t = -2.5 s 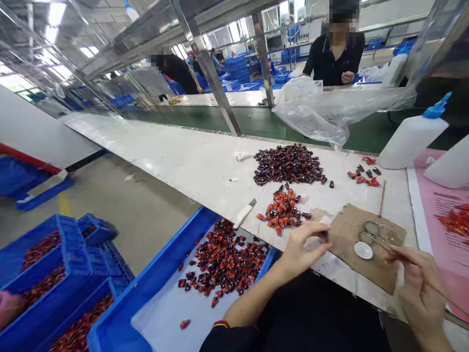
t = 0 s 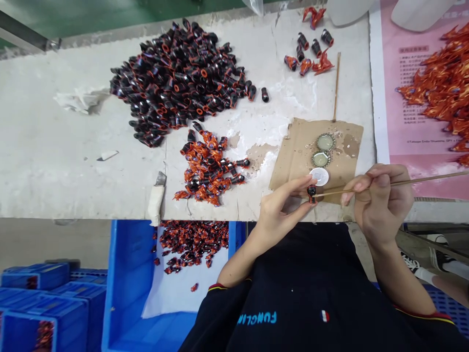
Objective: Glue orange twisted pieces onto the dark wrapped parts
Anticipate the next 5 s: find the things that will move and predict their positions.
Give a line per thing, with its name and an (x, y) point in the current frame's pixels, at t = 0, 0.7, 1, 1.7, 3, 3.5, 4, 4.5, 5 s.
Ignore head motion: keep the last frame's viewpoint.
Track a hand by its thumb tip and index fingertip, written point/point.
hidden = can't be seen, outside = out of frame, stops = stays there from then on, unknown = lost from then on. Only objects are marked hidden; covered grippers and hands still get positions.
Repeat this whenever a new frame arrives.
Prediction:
long wooden glue stick: (392, 184) (402, 189) outside outside (389, 257) (381, 248) (374, 243) (383, 253) (377, 253)
dark wrapped part: (311, 193) (310, 191) (312, 190) (323, 193) (339, 211) (338, 209) (335, 211) (333, 220) (327, 212)
orange twisted piece: hidden hidden hidden outside (341, 216) (336, 213) (340, 213) (345, 223) (337, 215)
left hand: (317, 206)/(315, 178) (316, 205)/(313, 176) (316, 202)/(313, 175) (321, 205)/(325, 178) (347, 226)/(360, 207) (347, 222)/(353, 206) (351, 225)/(337, 225) (360, 245)/(324, 219) (350, 231)/(319, 209)
right hand: (378, 176)/(370, 178) (402, 183)/(389, 181) outside (444, 186)/(447, 179) (341, 212)/(346, 220) (338, 212)/(345, 219) (334, 213)/(341, 216) (336, 226)/(329, 227) (330, 218)/(328, 216)

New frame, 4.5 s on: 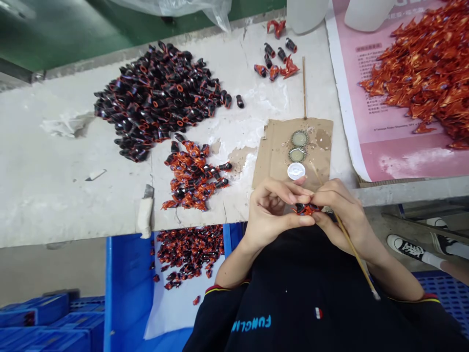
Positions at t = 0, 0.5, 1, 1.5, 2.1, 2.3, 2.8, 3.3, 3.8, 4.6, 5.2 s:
long wooden glue stick: (344, 232) (342, 233) (344, 184) (355, 178) (358, 176) (358, 174) (360, 164) (356, 163) (346, 167) stops
dark wrapped part: (300, 208) (295, 202) (166, 178) hidden hidden hidden hidden hidden hidden hidden hidden
orange twisted piece: (310, 209) (305, 203) (169, 171) hidden hidden hidden hidden hidden hidden hidden hidden
dark wrapped part: (175, 148) (175, 148) (175, 148) (168, 146) (234, 187) (237, 187) (247, 184) (284, 188) stops
left hand: (320, 226)/(292, 208) (310, 215)/(289, 200) (178, 180)/(164, 169) (173, 149)/(175, 149) (239, 190)/(244, 183) (247, 191)/(253, 184) (250, 190)/(253, 172) (294, 196)/(286, 165) (293, 198)/(287, 166) stops
right hand: (305, 213)/(298, 215) (301, 208)/(298, 205) (327, 183)/(317, 175) (343, 178)/(337, 160) (330, 173)/(328, 152) (318, 173)/(310, 160) (341, 159)/(338, 145) (349, 156)/(342, 145) (324, 168)/(319, 160) (323, 170)/(319, 168) (322, 171)/(318, 172)

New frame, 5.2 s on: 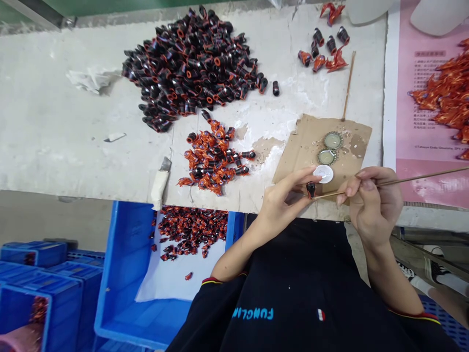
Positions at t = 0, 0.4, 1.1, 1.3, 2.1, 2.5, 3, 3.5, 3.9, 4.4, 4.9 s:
long wooden glue stick: (392, 182) (391, 183) (419, 205) (440, 196) outside (416, 270) (382, 248) (370, 244) (365, 233) (370, 238) (369, 239)
dark wrapped part: (311, 189) (311, 188) (310, 189) (312, 188) (311, 188) (330, 197) (333, 199) (336, 201) (331, 207) (329, 212) (326, 210)
orange twisted piece: hidden hidden hidden hidden hidden (373, 209) (357, 208) (342, 206) (339, 209) (340, 214) (335, 213)
left hand: (315, 199)/(319, 167) (318, 201)/(320, 168) (318, 200)/(318, 168) (318, 199)/(318, 166) (319, 200)/(318, 168) (328, 202)/(344, 178) (343, 218)/(390, 202) (348, 217)/(362, 183) (341, 217)/(354, 207) (353, 231)/(342, 213) (349, 228)/(333, 209)
right hand: (362, 180)/(359, 180) (361, 178)/(358, 177) (398, 192)/(391, 184) unknown

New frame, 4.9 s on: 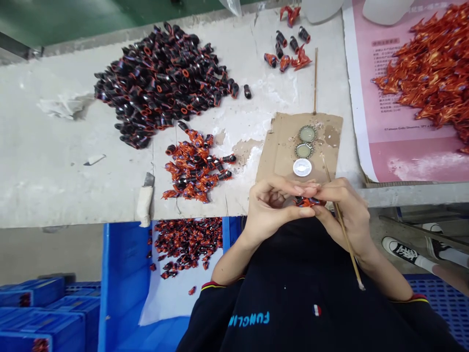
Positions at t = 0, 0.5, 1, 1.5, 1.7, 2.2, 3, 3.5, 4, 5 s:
long wooden glue stick: (342, 223) (346, 200) (366, 188) (378, 189) (370, 180) (377, 178) (360, 174) (357, 173) (356, 173) hidden
dark wrapped part: (300, 200) (266, 188) hidden hidden hidden hidden hidden hidden hidden hidden
orange twisted piece: (309, 202) (273, 186) hidden hidden hidden hidden hidden hidden hidden hidden
dark wrapped part: (183, 126) (183, 126) (183, 126) (162, 123) (161, 139) (255, 181) (288, 180) stops
left hand: (320, 214)/(302, 198) (282, 196)/(269, 181) (161, 146)/(159, 138) (168, 124)/(170, 119) (157, 137)/(161, 126) (273, 192)/(265, 168) (299, 190)/(295, 171) stops
right hand: (307, 204)/(306, 201) (328, 181)/(311, 169) (337, 182)/(353, 146) (364, 179)/(362, 149) (342, 171)/(394, 136) (335, 167)/(340, 152) (351, 163)/(353, 152) (346, 163)/(345, 156) (342, 163)/(340, 159) unknown

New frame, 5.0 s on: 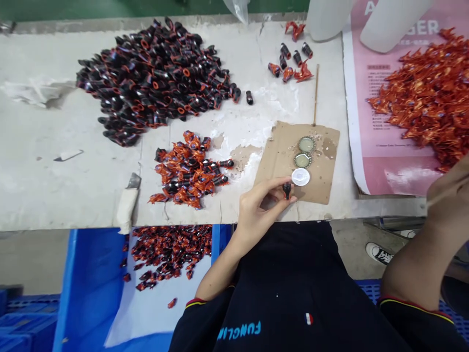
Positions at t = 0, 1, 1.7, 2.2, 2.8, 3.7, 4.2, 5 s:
long wooden glue stick: hidden (443, 153) (427, 171) (440, 167) (355, 236) (342, 230) (337, 225) (338, 223)
dark wrapped part: (287, 189) (287, 188) (286, 188) (287, 191) (311, 203) (310, 205) (307, 209) (299, 211)
orange twisted piece: hidden (418, 135) (386, 152) (380, 166) stops
orange twisted piece: hidden hidden hidden (405, 143) (316, 206) (310, 211) (311, 209) (309, 212)
left hand: (296, 199)/(293, 181) (296, 198)/(294, 181) (296, 199)/(294, 181) (296, 201)/(295, 182) (312, 202)/(324, 192) (323, 216)/(323, 196) (318, 216)/(319, 209) (318, 228)/(310, 213)

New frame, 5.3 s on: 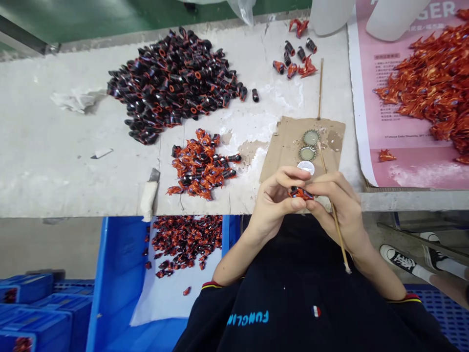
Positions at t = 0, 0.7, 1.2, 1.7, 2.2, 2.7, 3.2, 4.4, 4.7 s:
long wooden glue stick: (333, 208) (327, 202) (366, 198) (356, 191) (350, 187) (375, 181) (394, 180) (382, 182) (381, 163)
dark wrapped part: (295, 192) (301, 193) (188, 163) (205, 171) (204, 171) hidden hidden hidden hidden
orange twisted piece: (303, 195) (306, 193) (195, 158) (194, 177) (192, 179) hidden hidden hidden hidden
dark wrapped part: hidden hidden hidden hidden hidden hidden (178, 113) (277, 181) (290, 181)
left hand: (310, 205)/(304, 194) (319, 203)/(310, 191) (208, 168)/(194, 153) (222, 172)/(209, 163) (217, 168)/(207, 167) (176, 116)/(183, 113) (172, 115)/(185, 110) (289, 192)/(286, 168) (304, 192)/(297, 173)
right hand: (302, 199)/(298, 198) (303, 196)/(295, 188) (339, 176)/(333, 160) (332, 175)/(328, 167) (332, 178)/(326, 166) (346, 179)/(343, 155) (373, 172)/(353, 154) (349, 172)/(334, 170) (379, 154)/(361, 155)

